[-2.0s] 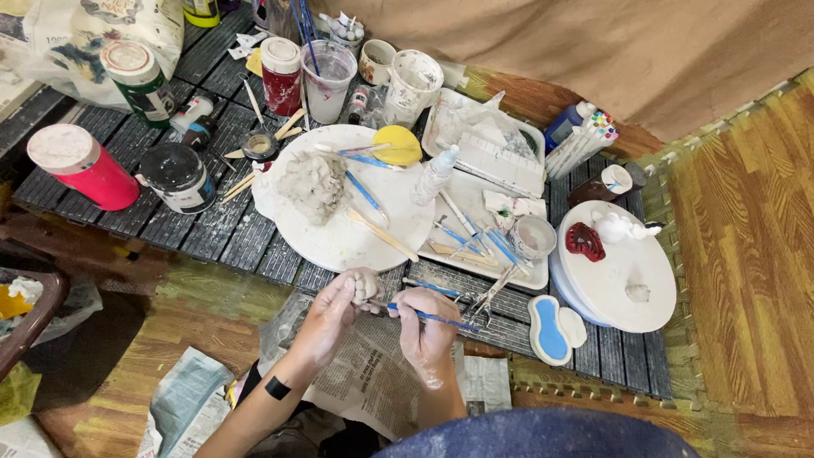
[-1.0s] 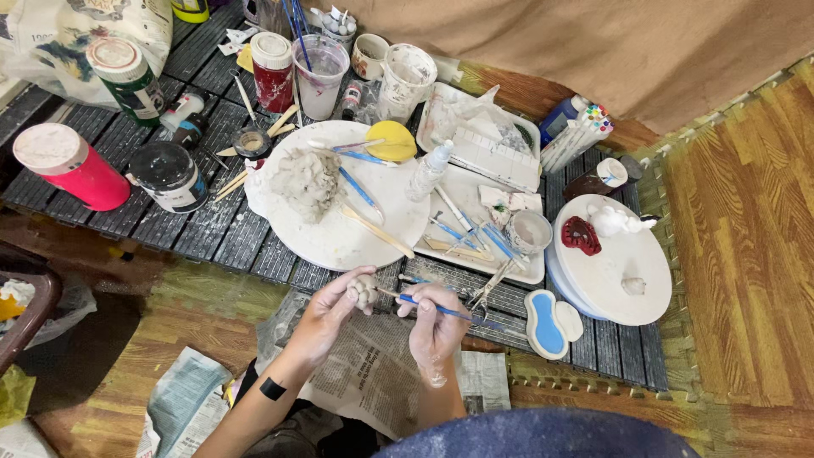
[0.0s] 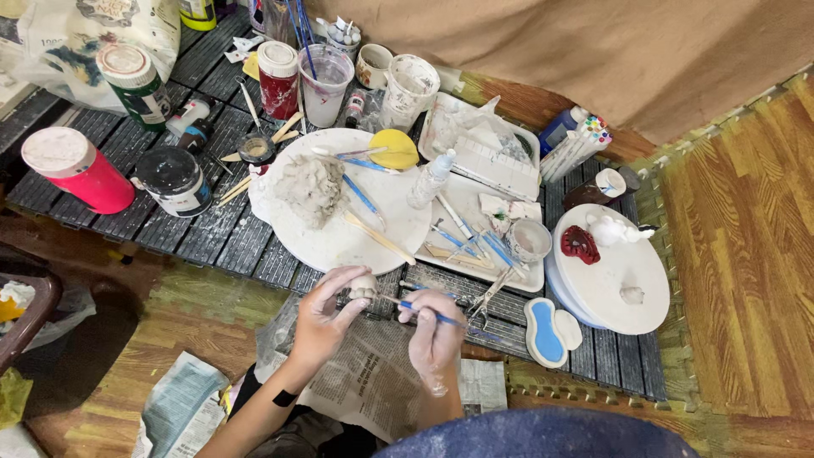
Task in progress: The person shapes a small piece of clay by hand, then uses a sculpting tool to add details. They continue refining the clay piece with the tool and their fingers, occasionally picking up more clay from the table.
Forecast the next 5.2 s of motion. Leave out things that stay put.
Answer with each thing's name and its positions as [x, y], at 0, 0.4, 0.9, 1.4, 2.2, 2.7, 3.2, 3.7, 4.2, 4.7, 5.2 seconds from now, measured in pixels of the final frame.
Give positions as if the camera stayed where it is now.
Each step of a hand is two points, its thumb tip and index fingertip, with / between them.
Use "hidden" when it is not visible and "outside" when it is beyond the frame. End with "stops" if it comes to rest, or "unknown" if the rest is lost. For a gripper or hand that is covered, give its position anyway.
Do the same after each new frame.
thin blue paintbrush: [432, 316] [444, 312] [437, 319] [445, 319] [447, 307] [455, 311] [422, 329] [431, 314] [442, 298] [447, 294] [459, 295]
left hand: [368, 302]/[367, 271] [358, 294]/[361, 265] [365, 304]/[362, 271] [365, 306]/[357, 269] [367, 315]/[363, 279] [366, 312]/[369, 288] [363, 308]/[368, 284] [364, 306]/[366, 280] [369, 315]/[365, 288] stops
right hand: [428, 303]/[418, 301] [439, 303]/[432, 301] [431, 308]/[423, 304] [441, 311]/[430, 308] [439, 298]/[428, 301] [441, 300]/[430, 301] [404, 310]/[400, 309] [423, 304]/[413, 305] [435, 290]/[421, 293] [444, 285]/[428, 291] [464, 288]/[446, 292]

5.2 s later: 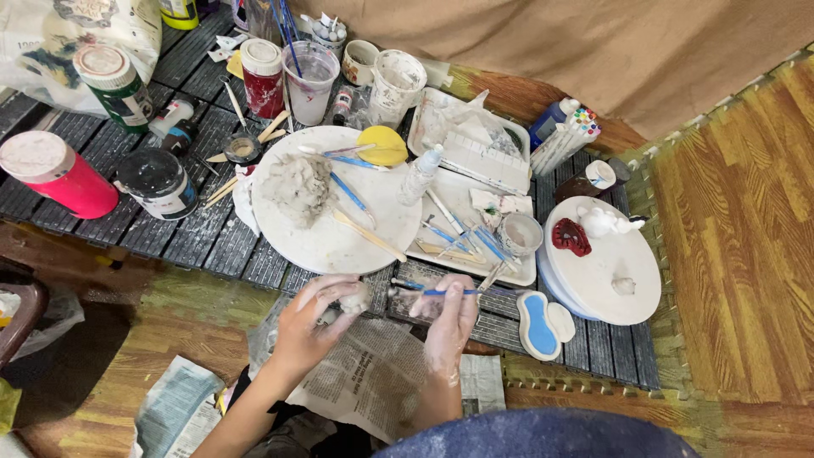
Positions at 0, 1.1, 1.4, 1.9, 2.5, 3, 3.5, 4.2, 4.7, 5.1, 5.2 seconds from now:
thin blue paintbrush: [452, 293] [436, 305] [446, 300] [436, 333] [424, 333] [404, 326] [403, 328] [410, 319] [408, 315] stops
left hand: [357, 313]/[355, 287] [359, 317]/[366, 288] [358, 317]/[363, 282] [356, 313]/[357, 287] [352, 308]/[347, 288] [354, 309]/[349, 286] [357, 310]/[346, 288] [354, 311]/[343, 276] [364, 326]/[364, 283] [367, 322]/[372, 285] [361, 333]/[369, 286]
right hand: [456, 285]/[438, 289] [434, 297]/[419, 300] [440, 292]/[426, 294] [415, 317]/[407, 317] [407, 312]/[405, 310] [361, 318]/[383, 321] [371, 316]/[389, 316] [380, 311]/[392, 304] [378, 311]/[391, 301] [377, 316]/[397, 305] [375, 319]/[395, 305]

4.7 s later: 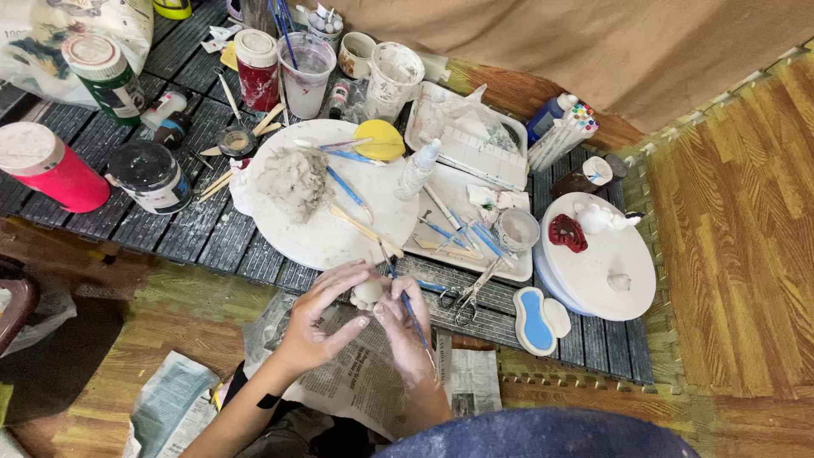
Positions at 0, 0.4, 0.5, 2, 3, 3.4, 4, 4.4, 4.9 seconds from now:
small grey clay figure: [368, 294] [372, 298] [372, 298] [352, 292] [354, 285] [353, 286] [363, 300] [364, 303] [364, 314]
thin blue paintbrush: [408, 309] [411, 311] [411, 308] [421, 312] [383, 318] [392, 330] [422, 309] [416, 300] [406, 311]
left hand: [364, 321]/[365, 277] [367, 317]/[373, 280] [361, 328]/[369, 280] [358, 304]/[349, 274] [358, 302]/[356, 267] [356, 301]/[353, 266] [367, 316]/[363, 287] [369, 320]/[365, 290] [377, 325]/[370, 300]
right hand: [379, 306]/[391, 296] [377, 310]/[397, 300] [376, 313]/[396, 299] [389, 304]/[404, 302] [350, 316]/[367, 323] [354, 318]/[375, 318] [378, 309]/[407, 300] [375, 317]/[401, 297] [383, 317]/[388, 305]

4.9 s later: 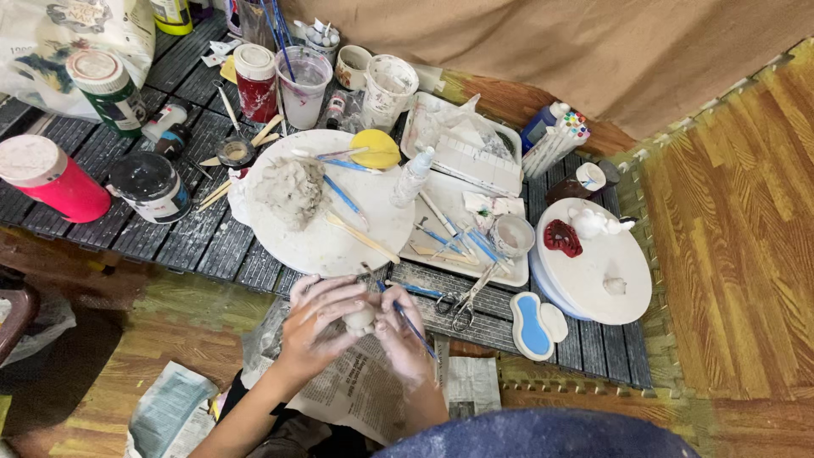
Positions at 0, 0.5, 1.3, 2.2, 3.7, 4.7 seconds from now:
left hand: [373, 329]/[366, 303] [360, 331]/[358, 307] [362, 333]/[355, 309] [363, 333]/[356, 292] [350, 321]/[353, 301] [355, 327]/[357, 294]
right hand: [378, 321]/[384, 309] [374, 324]/[388, 313] [379, 319]/[391, 314] [371, 318]/[393, 311] [369, 327]/[393, 322] [366, 327]/[393, 323]

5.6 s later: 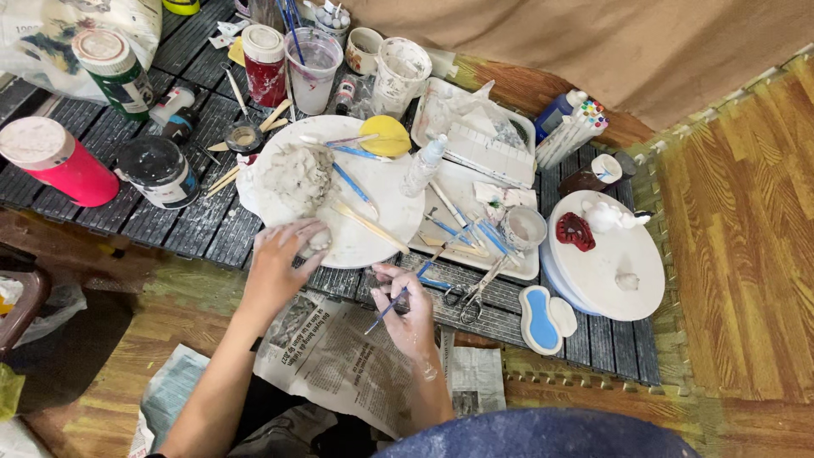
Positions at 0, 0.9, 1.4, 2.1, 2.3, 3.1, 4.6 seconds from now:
small grey clay figure: [317, 239] [328, 248] [334, 257] [338, 243] [338, 238] [331, 248] [331, 248]
thin blue paintbrush: [404, 289] [371, 272] [381, 281] [401, 272] [406, 267] [407, 269] [334, 155]
left hand: [325, 253]/[323, 226] [335, 264]/[331, 242] [333, 276]/[334, 251] [340, 260]/[344, 238] [345, 267]/[348, 236] [335, 270]/[318, 223] [325, 287]/[312, 248]
right hand: [376, 292]/[394, 295] [341, 280]/[355, 280] [354, 281]/[372, 285] [370, 276]/[384, 280] [374, 274]/[384, 276] [373, 275]/[383, 276] [313, 191]/[316, 177]

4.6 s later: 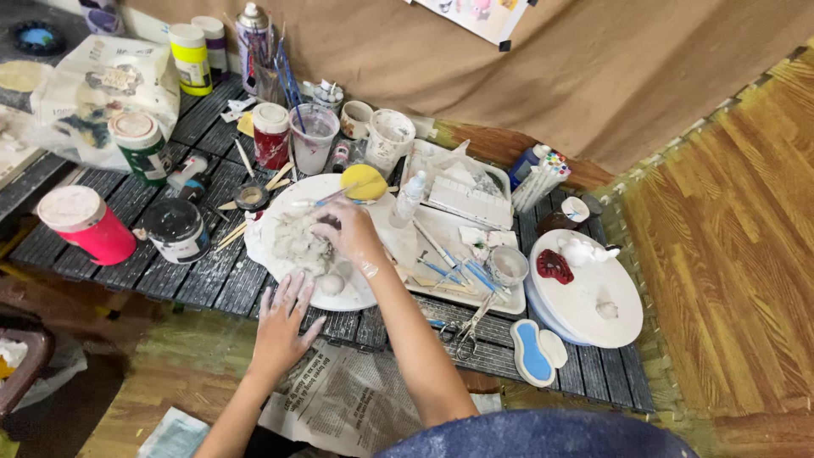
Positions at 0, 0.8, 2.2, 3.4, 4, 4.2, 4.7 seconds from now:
thin blue paintbrush: [333, 196] [378, 230] stops
left hand: [322, 320]/[311, 282] [319, 320]/[309, 283] [314, 322]/[308, 287] [300, 311]/[302, 285] [309, 302]/[347, 288] [318, 300]/[354, 290] [327, 306]/[360, 294]
right hand: [313, 230]/[315, 217] [378, 249]/[374, 253] [399, 293]/[389, 293] [405, 299]/[403, 287] [332, 338]/[327, 326] [341, 328]/[345, 296] [332, 299]/[340, 265]

